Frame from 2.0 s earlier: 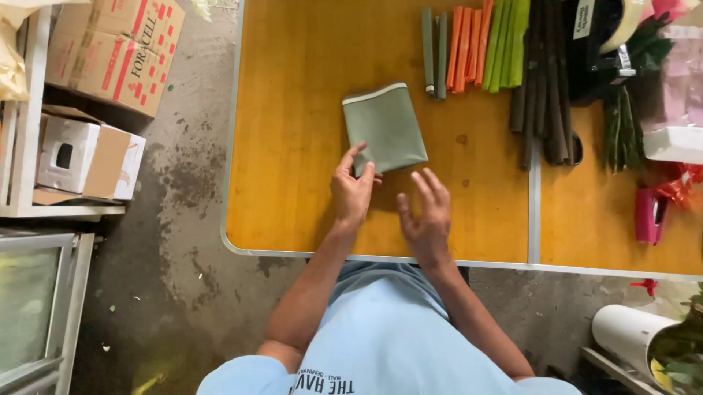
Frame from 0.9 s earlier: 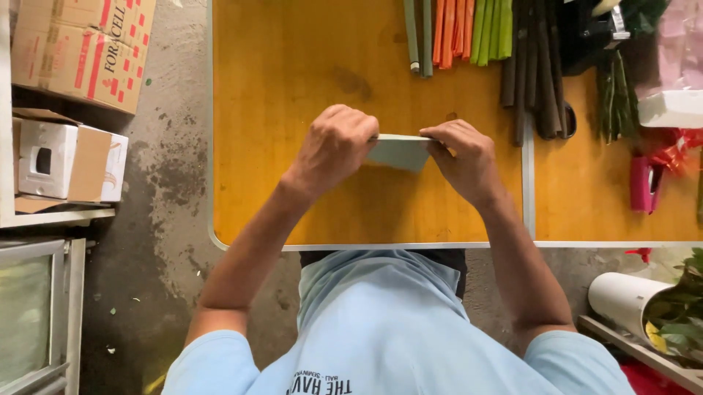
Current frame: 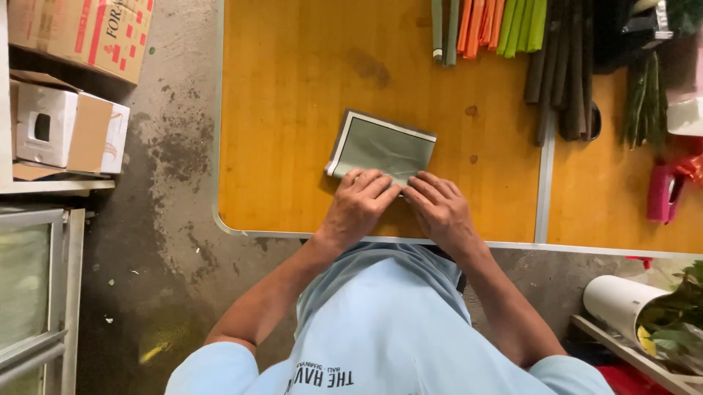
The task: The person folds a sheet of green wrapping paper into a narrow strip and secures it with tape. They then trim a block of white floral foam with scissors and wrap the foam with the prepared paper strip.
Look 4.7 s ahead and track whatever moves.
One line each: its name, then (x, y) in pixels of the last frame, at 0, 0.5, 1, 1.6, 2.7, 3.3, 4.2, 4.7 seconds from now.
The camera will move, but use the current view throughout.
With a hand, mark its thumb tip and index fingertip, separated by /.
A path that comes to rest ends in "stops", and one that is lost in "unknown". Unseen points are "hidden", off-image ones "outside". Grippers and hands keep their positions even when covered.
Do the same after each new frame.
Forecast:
left hand: (391, 193)/(398, 189) (390, 191)/(392, 191) (390, 197)/(391, 197) (367, 191)/(366, 193) (368, 189)/(368, 189) (366, 183)/(370, 181) (363, 178)/(371, 177) (367, 175)/(369, 175)
right hand: (408, 200)/(402, 189) (408, 202)/(409, 197) (420, 200)/(420, 199) (418, 198)/(423, 200) (415, 193)/(414, 190) (421, 184)/(415, 183) (415, 180)/(412, 179) (408, 179)/(412, 175)

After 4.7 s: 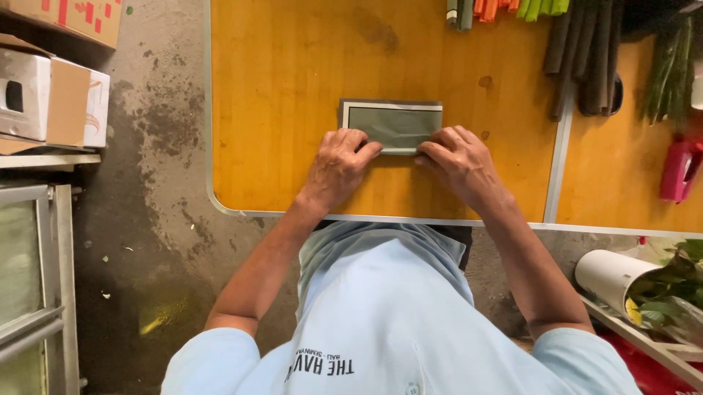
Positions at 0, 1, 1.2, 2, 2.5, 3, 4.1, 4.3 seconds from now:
green wrapping paper sheet: (391, 128) (388, 123) (387, 124) (388, 123) (391, 122) (394, 117) (410, 119) (421, 138)
left hand: (373, 151)/(375, 151) (388, 145)/(394, 139) (387, 144)/(395, 137) (386, 140)/(394, 136) (394, 136)/(390, 134) (390, 129)/(389, 126) (396, 125)/(401, 115) (408, 145)/(415, 147)
right hand: (417, 156)/(422, 152) (418, 150)/(418, 130) (428, 143)/(427, 132) (426, 140)/(425, 135) (427, 131)/(428, 125) (425, 133)/(426, 125) (438, 115)/(432, 110) (445, 128)/(443, 121)

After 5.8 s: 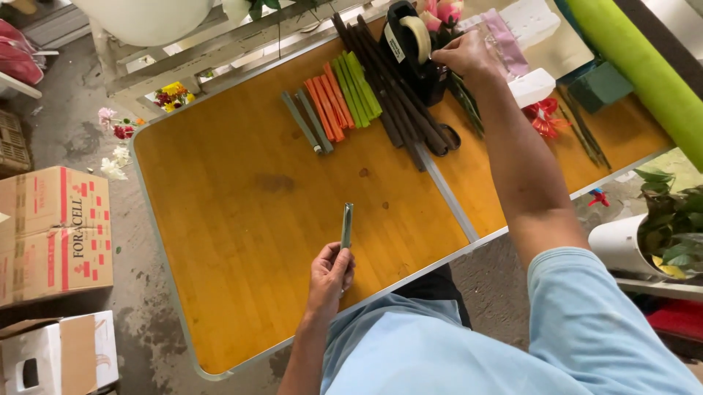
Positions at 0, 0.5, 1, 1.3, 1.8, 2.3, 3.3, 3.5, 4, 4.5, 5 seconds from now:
green wrapping paper sheet: (346, 241) (343, 242) (342, 239) (337, 237) (333, 192) (345, 221) (346, 236) (325, 223) (308, 239) (315, 250) (314, 241)
piece of clear tape: hidden hidden hidden hidden (358, 200) (336, 190) (335, 215) (342, 185) hidden hidden hidden
left hand: (348, 251)/(350, 252) (345, 253)/(348, 252) (344, 250)/(347, 251) (340, 246)/(342, 248) (339, 209)/(345, 210) (337, 241)/(344, 215) (338, 244)/(354, 245) (322, 242)/(324, 225) (308, 256)/(313, 243) (318, 264)/(328, 267) (318, 254)/(326, 253)
right hand: (432, 56)/(440, 59) (441, 51)/(446, 57) (447, 72)/(452, 78) (453, 92)/(453, 98) (370, 207)/(369, 160) (357, 207)/(342, 184) (351, 215)/(341, 201) (352, 188)/(348, 167) (411, 136)/(421, 118) (443, 69)/(450, 69) (448, 77)/(462, 63)

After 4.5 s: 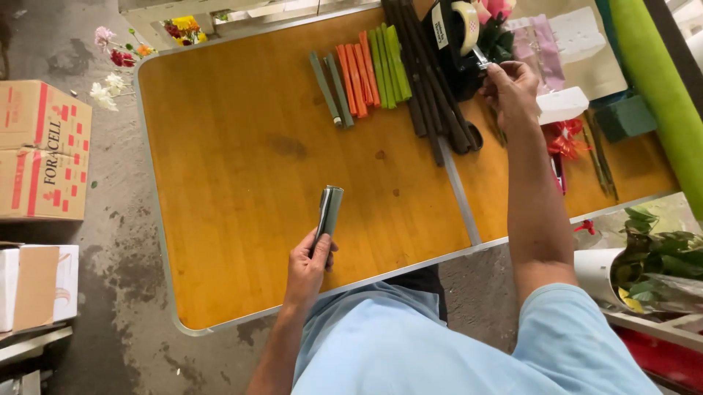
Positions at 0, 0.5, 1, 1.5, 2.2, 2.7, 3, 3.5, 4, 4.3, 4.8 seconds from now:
green wrapping paper sheet: (326, 224) (328, 215) (328, 217) (330, 219) (341, 228) (339, 228) (314, 215) (307, 225) (315, 213) (317, 202) (318, 203)
left hand: (328, 238)/(336, 243) (330, 228)/(337, 229) (330, 231)/(337, 238) (334, 235)/(338, 241) (343, 242)/(348, 249) (342, 243)/(348, 246) (330, 218)/(324, 215) (286, 223)/(262, 211) (292, 233)/(291, 222) (289, 237)/(293, 228) (294, 241)/(296, 237)
right hand: (491, 64)/(497, 66) (492, 74)/(508, 63) (498, 67)/(511, 57) (494, 78)/(509, 59) (488, 65)/(509, 56) (493, 68)/(500, 77) (384, 188)/(384, 165) (338, 228)/(318, 221) (312, 241)/(306, 237) (318, 234)/(314, 232) (322, 232)/(318, 234)

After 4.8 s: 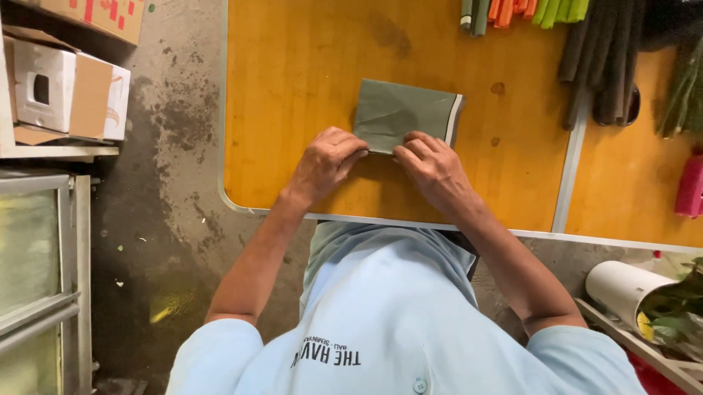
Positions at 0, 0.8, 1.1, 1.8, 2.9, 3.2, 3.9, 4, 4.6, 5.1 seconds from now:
left hand: (363, 152)/(367, 149) (375, 154)/(374, 150) (377, 153)/(375, 151) (374, 155)/(375, 155) (375, 147)/(374, 147) (374, 140)/(373, 141) (372, 138)/(378, 139) (378, 139)/(379, 136) (380, 124)/(382, 123) (384, 121)/(382, 118)
right hand: (399, 154)/(394, 154) (432, 157)/(427, 154) (439, 157)/(435, 155) (444, 160)/(436, 161) (438, 151)/(438, 151) (439, 148)/(442, 150) (440, 140)/(443, 140) (443, 136)/(442, 135) (440, 128)/(440, 129) (438, 119)/(439, 120)

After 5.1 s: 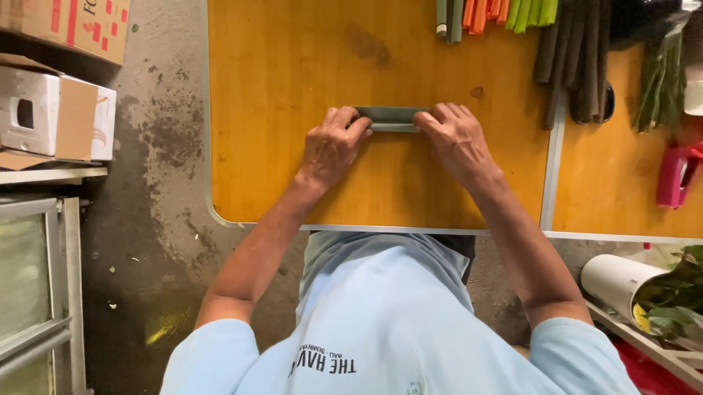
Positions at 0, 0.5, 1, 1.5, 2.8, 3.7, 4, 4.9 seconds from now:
green wrapping paper sheet: (393, 120) (392, 112) (389, 115) (403, 191) (468, 138) (473, 133) (470, 132) (411, 168)
left hand: (368, 130)/(366, 127) (366, 115)/(365, 113) (364, 119)/(367, 95) (407, 155)/(426, 191) (458, 160)/(473, 152) (460, 153)/(475, 155) (455, 155)/(467, 154) (408, 186)/(417, 182)
right hand: (421, 125)/(423, 126) (421, 109)/(420, 109) (414, 121)/(413, 99) (443, 171)/(437, 176) (477, 129)/(479, 128) (480, 123)/(505, 76) (481, 117)/(502, 76) (687, 22)/(676, 30)

